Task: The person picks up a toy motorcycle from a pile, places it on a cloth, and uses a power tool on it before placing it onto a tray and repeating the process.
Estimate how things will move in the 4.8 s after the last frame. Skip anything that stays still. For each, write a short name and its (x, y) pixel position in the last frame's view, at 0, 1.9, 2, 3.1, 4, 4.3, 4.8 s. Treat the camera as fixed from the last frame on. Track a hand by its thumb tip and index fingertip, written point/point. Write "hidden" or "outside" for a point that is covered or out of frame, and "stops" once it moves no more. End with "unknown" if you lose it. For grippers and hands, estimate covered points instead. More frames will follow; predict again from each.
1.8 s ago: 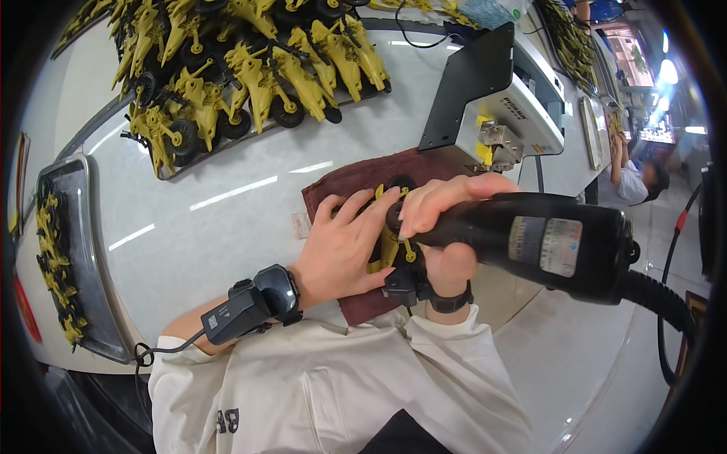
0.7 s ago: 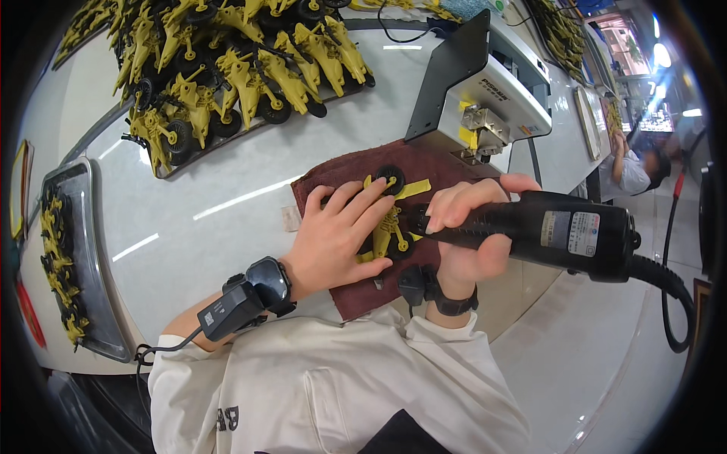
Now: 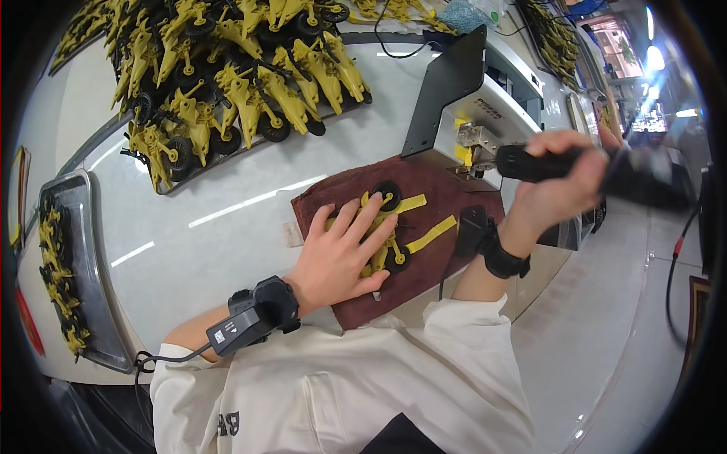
black electric screwdriver: (591, 173) (503, 300) (499, 304) (493, 324) (516, 256) (543, 242) (554, 285)
yellow toy motorcycle: (378, 235) (377, 237) (377, 235) (377, 236) (357, 234) (64, 320) (74, 337)
left hand: (380, 272)/(395, 218) (380, 272)/(395, 221) (380, 272)/(395, 222) (378, 273)/(391, 223) (338, 292)/(344, 246) (71, 317)/(55, 316) (173, 189)/(167, 106)
right hand: (602, 160)/(602, 128) (467, 329)/(500, 258) (463, 328)/(499, 257) (458, 370)/(495, 273) (595, 288)/(570, 246) (572, 241)/(561, 204) (577, 289)/(571, 245)

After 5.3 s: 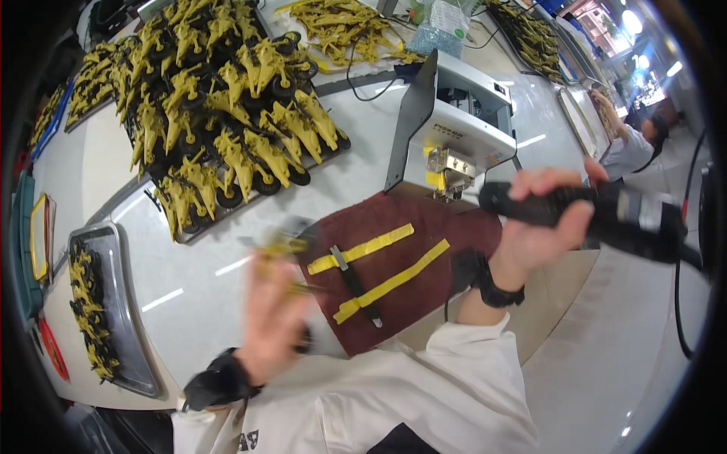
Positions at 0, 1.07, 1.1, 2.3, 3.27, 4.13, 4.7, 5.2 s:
black electric screwdriver: (582, 211) (481, 268) (475, 262) (472, 276) stops
yellow toy motorcycle: (284, 272) (372, 275) stops
left hand: (298, 310)/(309, 286) (378, 307)/(380, 258) (379, 307)/(380, 258) (382, 315)/(383, 265) (366, 283)/(363, 269) (364, 283)/(363, 274) (358, 282)/(365, 274) (358, 281)/(363, 273)
right hand: (591, 212)/(589, 155) (466, 295)/(479, 216) (452, 288)/(470, 215) (463, 309)/(489, 197) (507, 305)/(494, 210) (508, 310)/(501, 208) (503, 303)/(491, 211) (505, 307)/(494, 211)

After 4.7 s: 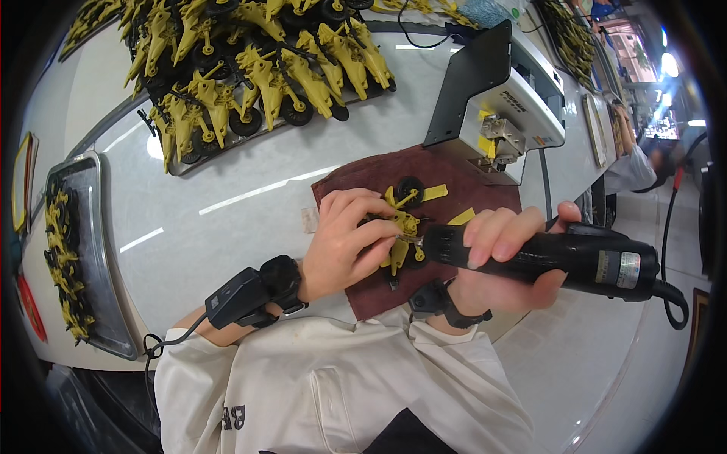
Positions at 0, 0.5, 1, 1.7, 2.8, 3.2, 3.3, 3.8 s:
black electric screwdriver: (543, 258) (544, 259) (543, 258) (540, 259) (538, 256) (547, 260) (547, 257) (516, 226)
left hand: (383, 239)/(395, 231) (384, 238)/(393, 230) (383, 238)/(393, 231) (383, 236)/(388, 230) (385, 240)/(389, 232) (396, 250)/(394, 218) (397, 258)/(393, 224) (391, 282)/(408, 232)
right hand: (572, 288)/(568, 195) (572, 293)/(571, 195) (574, 292)/(571, 195) (573, 291)/(568, 197) (572, 279)/(566, 195) (568, 288)/(572, 191) (555, 296)/(565, 184) (499, 274)/(503, 155)

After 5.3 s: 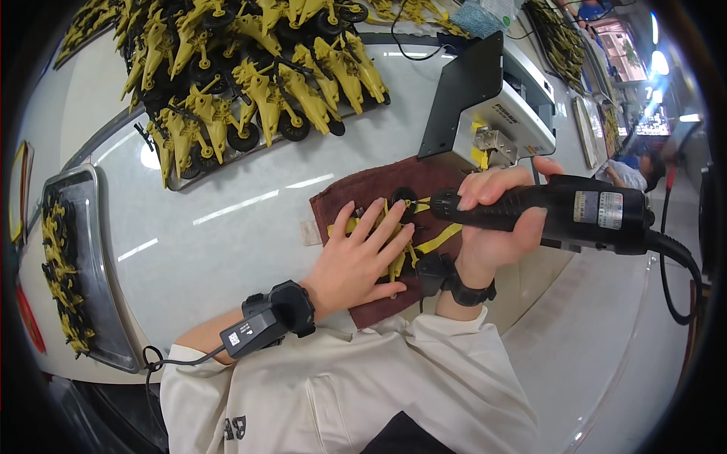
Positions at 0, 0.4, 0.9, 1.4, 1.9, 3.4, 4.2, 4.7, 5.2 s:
black electric screwdriver: (543, 211) (522, 187) (603, 196) (538, 283) (526, 274) (507, 318) (562, 312) (525, 376) (473, 435)
yellow toy motorcycle: (389, 238) (387, 239) (387, 241) (389, 239) hidden (391, 238) (361, 245) (62, 311) (78, 341)
right hand: (546, 221)/(538, 153) (496, 195)/(501, 139) (620, 187)/(621, 155) (524, 323)/(542, 226) (510, 302)/(515, 230) (468, 347)/(502, 256) (601, 346)/(622, 286) (623, 364)/(621, 382) (618, 379)/(614, 395)

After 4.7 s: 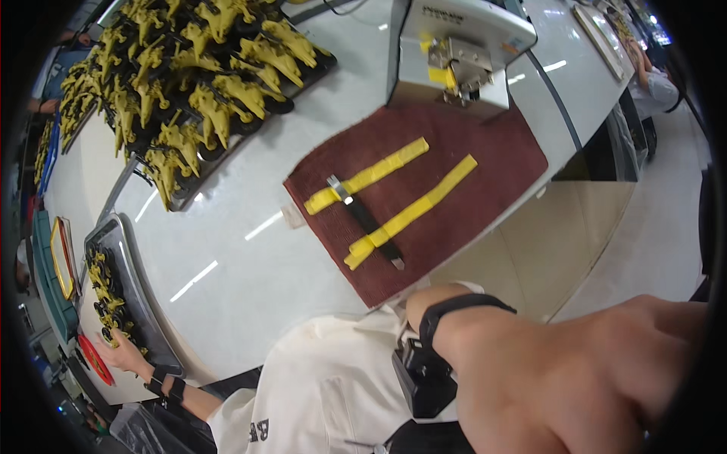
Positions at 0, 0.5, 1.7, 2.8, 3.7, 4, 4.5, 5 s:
black electric screwdriver: (514, 377) outside (520, 131) (631, 118) (604, 39) (579, 89) (518, 166) (460, 151)
yellow toy motorcycle: (116, 335) (133, 356) stops
yellow toy motorcycle: (182, 145) (182, 145) (182, 145) (388, 206) (396, 205) (394, 204) (401, 204) (418, 191)
left hand: (109, 327)/(95, 329) (192, 187)/(173, 130) (150, 179)/(133, 157) (395, 256)/(400, 194) (406, 258)/(413, 203) (406, 254)/(412, 202) (408, 254)/(412, 204) (422, 252)/(419, 196)

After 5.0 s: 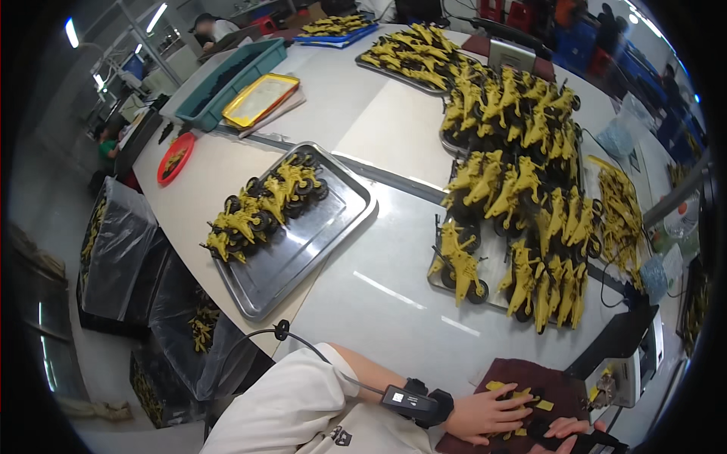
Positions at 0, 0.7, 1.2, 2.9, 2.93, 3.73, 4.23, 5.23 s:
black electric screwdriver: (574, 437) (585, 449) (581, 452) (576, 452) outside hidden (588, 448) hidden
yellow toy motorcycle: (513, 413) (499, 409) stops
left hand: (482, 444)/(521, 422) (478, 439)/(509, 422) (477, 439)/(512, 423) (480, 439)/(506, 424) (480, 440)/(506, 424) (481, 443)/(518, 421) (484, 440)/(522, 416) (483, 440)/(523, 416)
right hand: (575, 436)/(595, 422) (575, 447)/(607, 416) outside/(600, 419) outside/(595, 414) outside/(599, 418) unknown

